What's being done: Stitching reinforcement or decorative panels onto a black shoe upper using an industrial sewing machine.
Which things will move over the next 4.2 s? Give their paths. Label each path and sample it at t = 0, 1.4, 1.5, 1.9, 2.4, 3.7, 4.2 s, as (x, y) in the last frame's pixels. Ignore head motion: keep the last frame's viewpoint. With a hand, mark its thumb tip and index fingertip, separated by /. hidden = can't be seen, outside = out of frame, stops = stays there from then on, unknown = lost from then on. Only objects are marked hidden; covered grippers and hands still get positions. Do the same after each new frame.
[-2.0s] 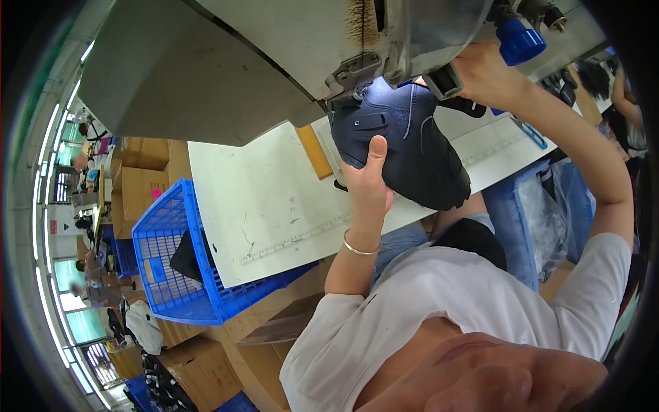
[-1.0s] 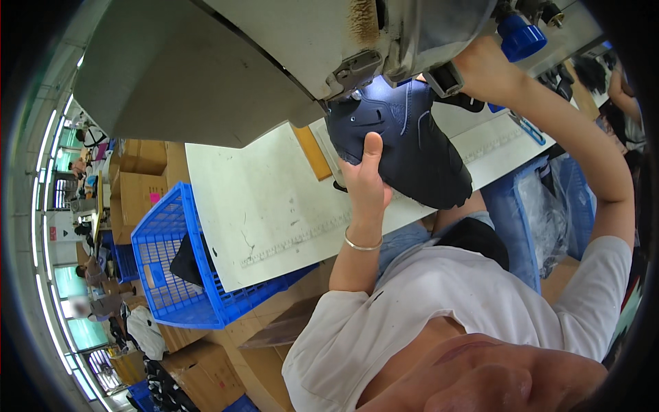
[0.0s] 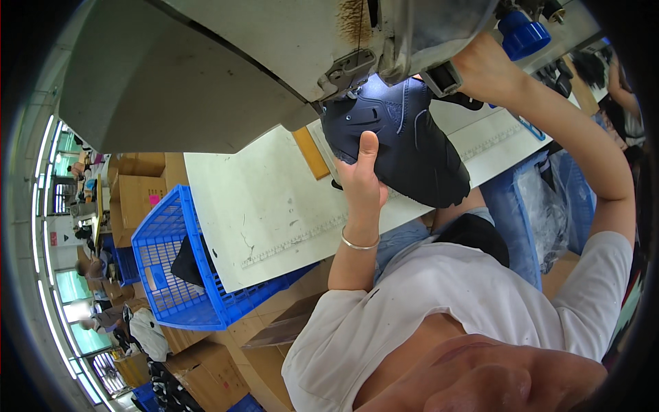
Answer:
black shoe upper with straps: (397, 136) (381, 147) (377, 147) (371, 148) (365, 146) stops
left hand: (365, 133)/(354, 109) (341, 119)/(343, 105) (338, 116)/(340, 101) (334, 112)/(346, 102) (330, 108)/(333, 98) (347, 111)/(349, 96) (345, 111)/(355, 100)
right hand: (440, 75)/(436, 58) (436, 99)/(427, 77) (442, 104)/(433, 81) (440, 110)/(434, 88) (441, 121)/(414, 86) (434, 103)/(405, 80) (436, 108)/(409, 81)

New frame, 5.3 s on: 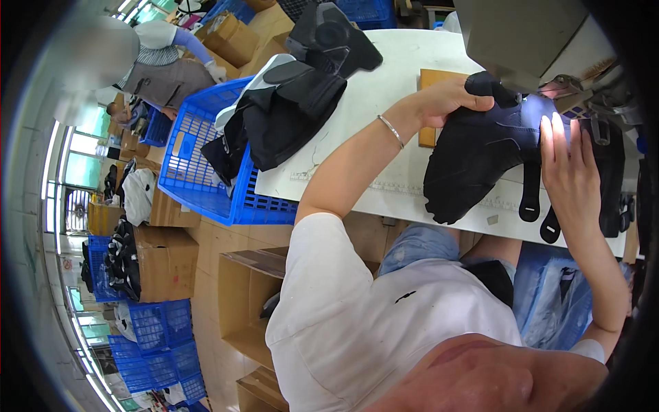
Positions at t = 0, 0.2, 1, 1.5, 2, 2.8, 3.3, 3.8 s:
left hand: (495, 100)/(499, 96) (496, 102)/(498, 98) (497, 102)/(498, 98) (494, 102)/(499, 97) (493, 101)/(498, 96) (495, 102)/(501, 96) (454, 82)/(465, 85) (333, 82)/(325, 84)

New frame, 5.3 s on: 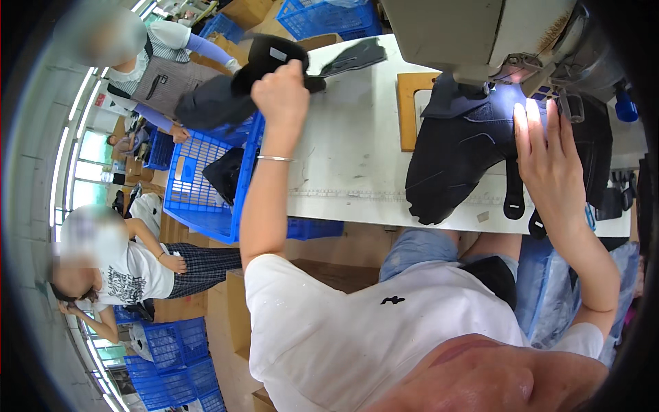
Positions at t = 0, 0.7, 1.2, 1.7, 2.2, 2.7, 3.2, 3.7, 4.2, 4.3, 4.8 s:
black shoe upper with straps: (479, 134) (481, 119) stops
black boot upper with grey lining: (239, 91) (199, 129) (260, 215) (299, 223) (275, 227) (263, 225) (254, 226) (252, 221) (254, 223) (253, 223) (253, 216)
flat black and grey shoe panel: (350, 59) (276, 149) (328, 204) (329, 235) (320, 211) (298, 213) (315, 222) (311, 218) (308, 225) stops
left hand: (293, 77)/(294, 75) (205, 161)/(208, 153) (262, 236)/(248, 216) (264, 258)/(289, 237) (266, 243)/(310, 219) (285, 232)/(321, 220) (291, 220)/(333, 204) (311, 217)/(322, 208) (279, 228)/(322, 205) unknown
right hand: (538, 145)/(527, 109) (305, 135)/(297, 81) (310, 264)/(310, 256) (334, 289)/(336, 280) (321, 273)/(328, 250) (305, 266)/(315, 251) (306, 185)/(290, 172) (293, 187)/(281, 155) (289, 196)/(277, 160) (288, 197)/(276, 160) (290, 204)/(274, 163)

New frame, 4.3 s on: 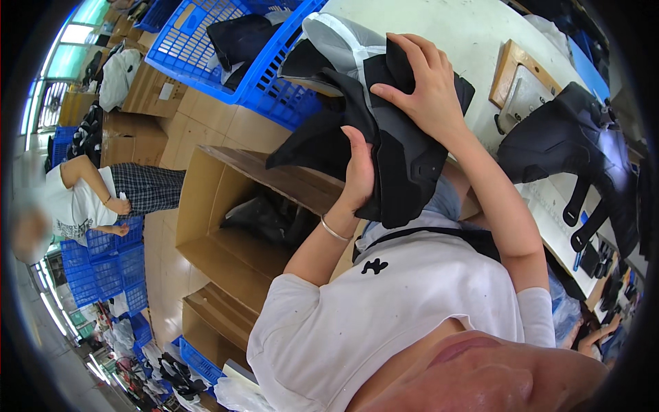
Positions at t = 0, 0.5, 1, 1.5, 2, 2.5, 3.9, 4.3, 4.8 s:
black shoe upper with straps: (566, 142) (566, 142) (566, 142) (566, 142) (566, 142) (566, 142) (566, 142) (551, 156) (548, 151)
black boot upper with grey lining: (340, 98) (341, 88) (335, 78) (366, 50) (401, 38) (397, 8) (555, 69) stops
flat black and grey shoe panel: (412, 139) (409, 143) (394, 144) (398, 134) (407, 123) (330, 79) outside outside outside
right hand: (378, 88)/(395, 37) (380, 97)/(396, 39) (391, 86)/(419, 37) (437, 67)/(477, 40) (463, 77)/(504, 61) (443, 73)/(441, 60) (555, 275)/(571, 264) (594, 208)/(607, 177) (596, 201)/(605, 179)

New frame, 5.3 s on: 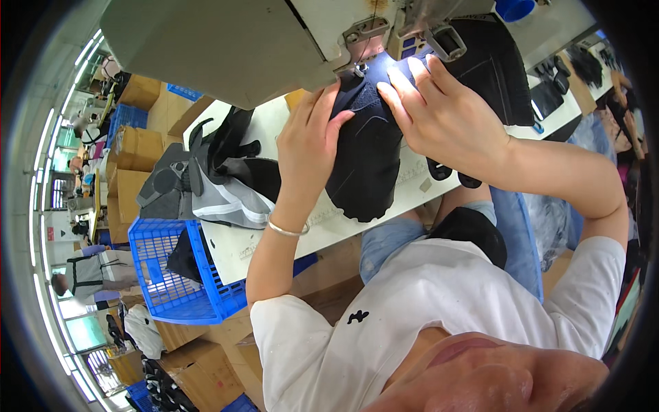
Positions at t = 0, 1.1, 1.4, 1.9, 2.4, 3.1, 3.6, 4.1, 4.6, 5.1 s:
black shoe upper with straps: (373, 129) (362, 134) (361, 134) (359, 137) (357, 141) (373, 139) (383, 141) (388, 136) (396, 129) (400, 127)
left hand: (345, 112)/(335, 84) (331, 90)/(338, 79) (334, 92)/(336, 83) (330, 96)/(330, 86) (325, 93)/(328, 85) (335, 95)/(336, 86) (346, 106)/(354, 101) (358, 111)/(359, 106) (366, 108)/(361, 145) (361, 103)/(367, 107)
right hand: (423, 114)/(396, 88) (419, 113)/(394, 89) (416, 112)/(407, 92) (426, 117)/(398, 91) (422, 109)/(411, 95) (420, 80)/(397, 65) (416, 72)/(418, 52) (416, 73)/(410, 53) (420, 60)/(405, 38) (423, 59)/(398, 32)

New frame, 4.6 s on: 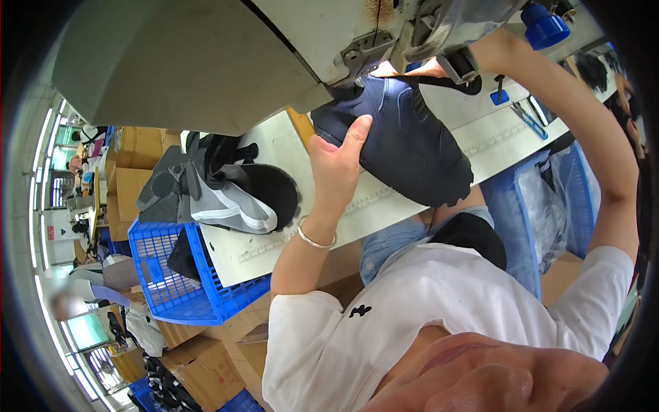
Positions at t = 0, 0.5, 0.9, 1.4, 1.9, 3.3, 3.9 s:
black shoe upper with straps: (396, 134) (402, 132) (393, 126) (387, 119) (389, 122) (396, 114) (397, 111)
left hand: (365, 116)/(361, 154) (360, 111)/(367, 114) (362, 126)/(374, 124) (366, 123)/(370, 131) (368, 120)/(371, 125) (354, 99)/(346, 86) (341, 91)/(346, 90)
right hand: (424, 65)/(408, 41) (427, 64)/(400, 35) (425, 188)/(408, 153) (427, 188)/(403, 159) (432, 188)/(409, 159) (428, 167)/(408, 135) (427, 155)/(400, 124)

